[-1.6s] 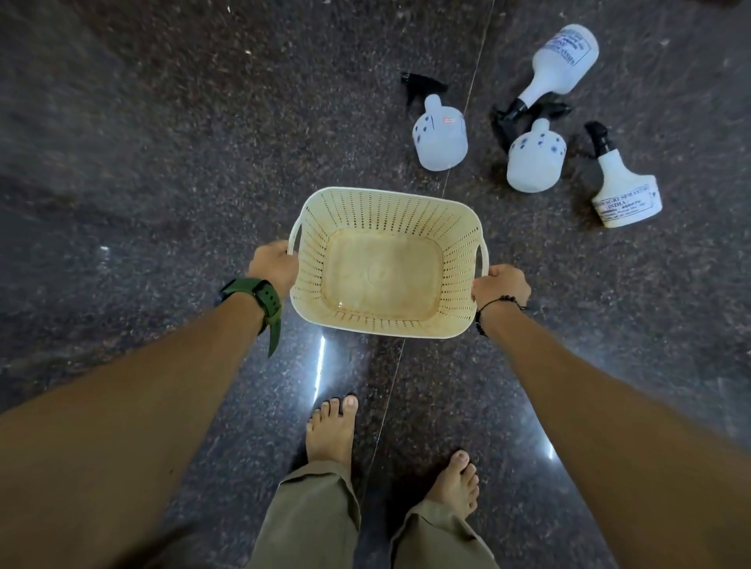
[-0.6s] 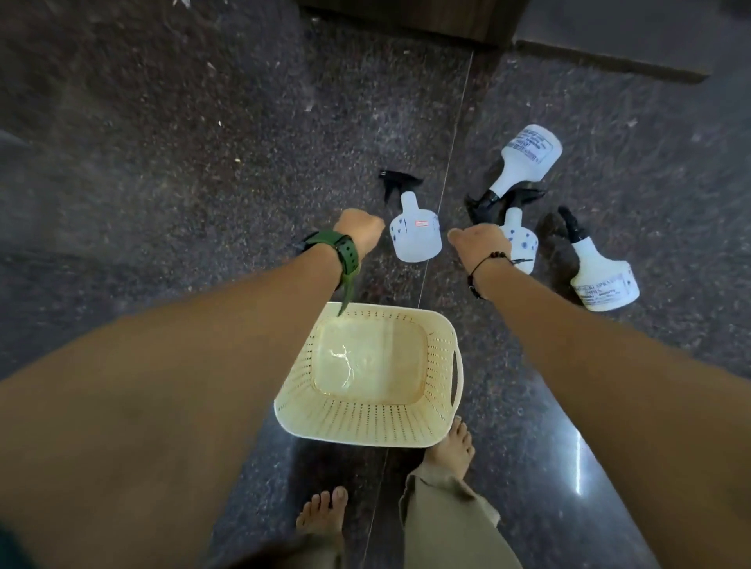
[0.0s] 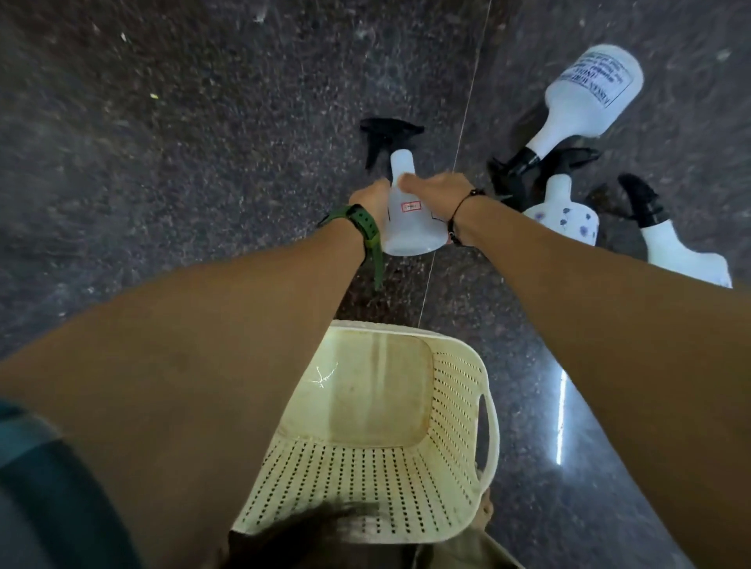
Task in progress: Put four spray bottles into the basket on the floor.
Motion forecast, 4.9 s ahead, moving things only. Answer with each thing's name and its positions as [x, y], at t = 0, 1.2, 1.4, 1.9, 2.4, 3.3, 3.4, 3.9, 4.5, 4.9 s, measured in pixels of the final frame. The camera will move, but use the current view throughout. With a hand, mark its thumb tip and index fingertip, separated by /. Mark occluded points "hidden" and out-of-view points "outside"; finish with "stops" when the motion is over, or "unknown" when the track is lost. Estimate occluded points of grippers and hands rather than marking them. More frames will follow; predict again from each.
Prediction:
white spray bottle with black trigger: [410, 205] [306, 400] [318, 379] [310, 350] [298, 357] stops
white spray bottle with black trigger: [561, 215] [561, 215] [561, 215] [561, 215] [561, 215] [561, 215] [561, 215] [585, 246] [560, 354] [411, 417]
left hand: [388, 183]/[400, 196] [274, 405]/[278, 358] [285, 390]/[291, 350] [289, 366]/[284, 329] [239, 381]/[247, 354] [585, 192]/[589, 220] [574, 192]/[546, 217] [585, 213]/[553, 236] [521, 315]/[533, 315] [378, 391]/[361, 370]
right hand: [398, 174]/[408, 200] [321, 399]/[319, 366] [341, 386]/[338, 346] [325, 372]/[338, 334] [363, 382]/[366, 352] [649, 225]/[649, 248] [619, 225]/[612, 248] [596, 245]/[585, 245] [584, 398]/[566, 338] [437, 457]/[439, 414]

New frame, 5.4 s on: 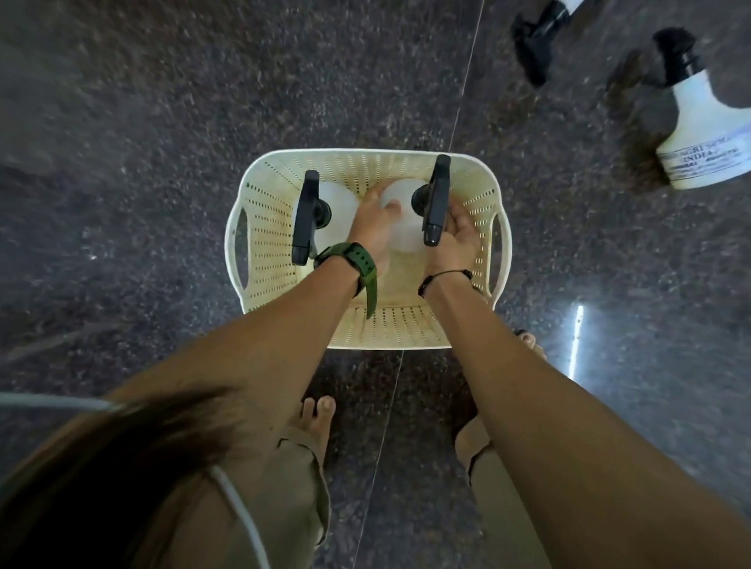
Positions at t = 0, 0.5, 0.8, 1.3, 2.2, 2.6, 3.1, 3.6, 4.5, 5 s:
white spray bottle with black trigger: [704, 129] [704, 129] [704, 129] [704, 129] [694, 136] outside [645, 235] [328, 324] [336, 284] [339, 284]
left hand: [392, 213]/[393, 186] [384, 206]/[380, 179] [425, 279]/[441, 293] outside [734, 89]/[666, 134] outside [571, 177]/[606, 225] [280, 307]/[281, 271] [308, 292]/[301, 268] [310, 275]/[319, 265]
right hand: [431, 240]/[443, 208] [431, 241]/[435, 206] [490, 264]/[466, 253] outside [725, 131]/[714, 136] outside outside/[643, 190] [343, 358]/[362, 297] [358, 297]/[363, 266] [340, 269]/[346, 265]

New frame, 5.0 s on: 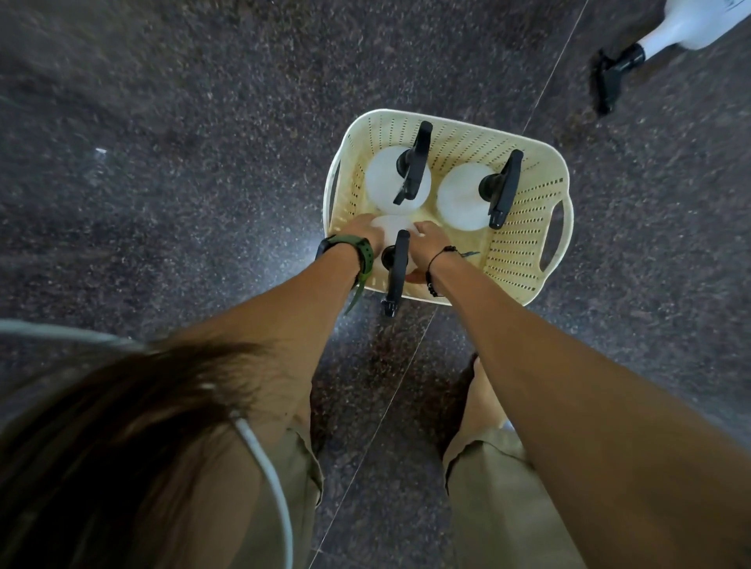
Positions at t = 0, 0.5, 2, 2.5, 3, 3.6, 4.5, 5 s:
white spray bottle with black trigger: [695, 21] [695, 21] [695, 21] [692, 10] outside outside [510, 285] [478, 257]
left hand: [375, 232]/[379, 226] [365, 228]/[363, 234] outside [698, 59]/[682, 78] [691, 22]/[712, 9] outside [480, 287]/[473, 262] [462, 258]/[457, 248]
right hand: [401, 233]/[401, 233] [402, 218]/[404, 234] outside outside outside outside [548, 294]/[537, 271] [497, 271]/[492, 262]

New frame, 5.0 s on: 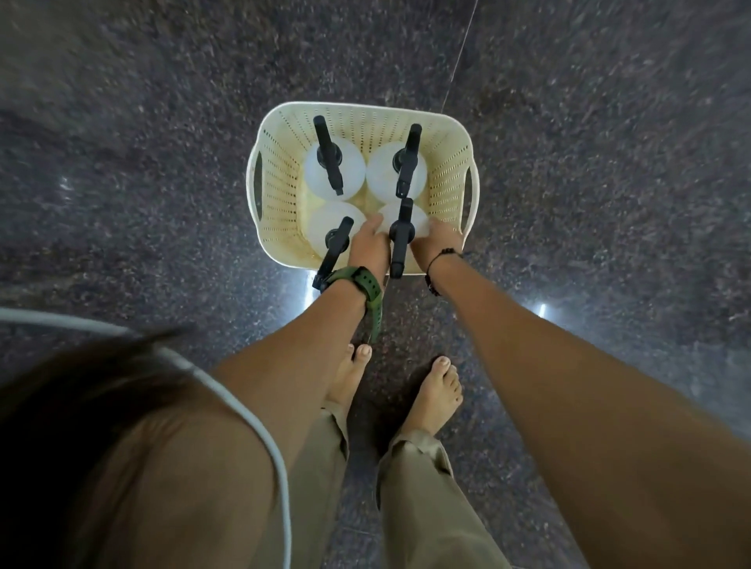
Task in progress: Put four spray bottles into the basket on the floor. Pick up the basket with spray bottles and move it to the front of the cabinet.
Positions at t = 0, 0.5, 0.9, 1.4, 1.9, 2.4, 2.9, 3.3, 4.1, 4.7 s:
left hand: [387, 230]/[388, 223] [387, 232]/[399, 226] [382, 217]/[390, 199] [329, 190]/[321, 197] [316, 122]/[311, 121] [348, 177]/[310, 169] [345, 229]/[331, 238] [342, 349]/[333, 332] [350, 386]/[357, 361] [337, 383]/[340, 354]
right hand: [424, 238]/[423, 231] [411, 230]/[417, 209] [438, 192]/[441, 189] [381, 164]/[392, 169] [400, 161]/[404, 167] [428, 150]/[436, 176] [418, 240]/[421, 251] [410, 241]/[415, 252] [462, 182]/[461, 208] [477, 184]/[463, 197]

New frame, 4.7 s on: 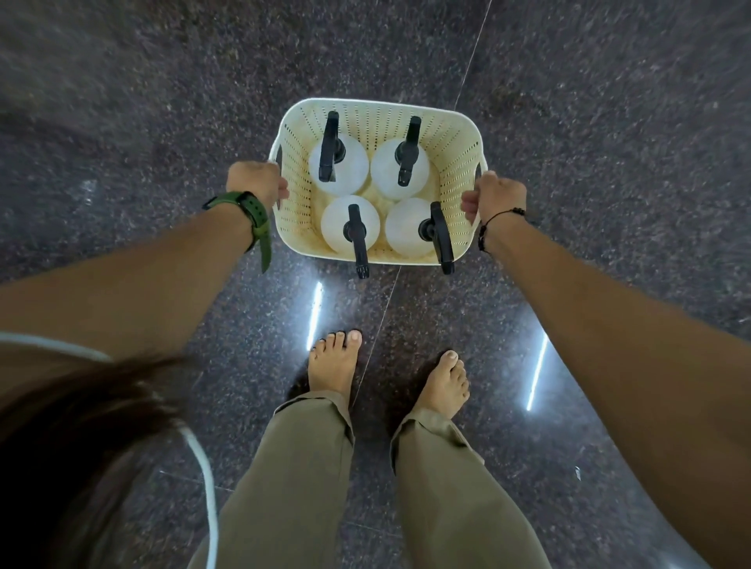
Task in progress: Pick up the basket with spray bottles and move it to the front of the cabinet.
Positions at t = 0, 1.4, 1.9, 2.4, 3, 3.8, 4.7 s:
cream plastic basket: [378, 183] outside outside outside outside outside outside
white spray bottle with black trigger: [337, 161] outside outside outside stops
white spray bottle with black trigger: [401, 165] outside outside outside outside stops
white spray bottle with black trigger: [351, 225] outside outside outside stops
white spray bottle with black trigger: [415, 229] outside outside outside outside stops
left hand: [346, 375]/[350, 347] outside outside [565, 91]/[545, 80] [531, 135]/[522, 101] outside outside
right hand: [487, 178]/[472, 190] outside outside outside outside outside outside

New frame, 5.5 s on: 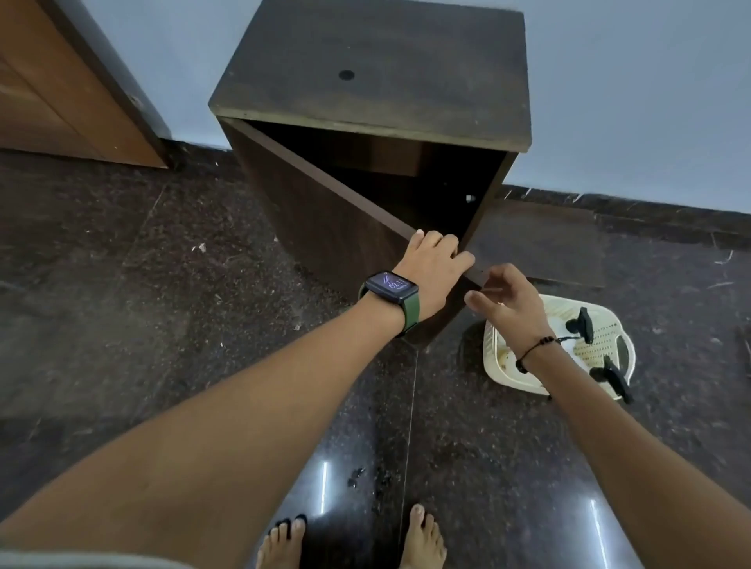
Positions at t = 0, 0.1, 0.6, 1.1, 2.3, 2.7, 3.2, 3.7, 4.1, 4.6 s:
dark wooden cabinet door: [346, 235] [341, 244] [283, 259] [182, 268] [127, 278] [205, 269] [205, 269] [205, 269] hidden hidden
left hand: [438, 270]/[468, 245] [431, 277]/[461, 256] [357, 342]/[364, 347] [162, 404]/[179, 406] [8, 365]/[23, 321] [225, 299]/[232, 263] [475, 294]/[484, 264] [536, 300]/[539, 280] [518, 316]/[514, 299] [491, 327]/[482, 324]
right hand: [465, 292]/[479, 285] [456, 301]/[471, 295] [380, 371]/[403, 379] [131, 437]/[166, 421] [16, 420]/[38, 361] [249, 303]/[259, 272] [565, 309]/[564, 283] [664, 345]/[660, 322] [660, 337]/[649, 323] [641, 348]/[631, 344]

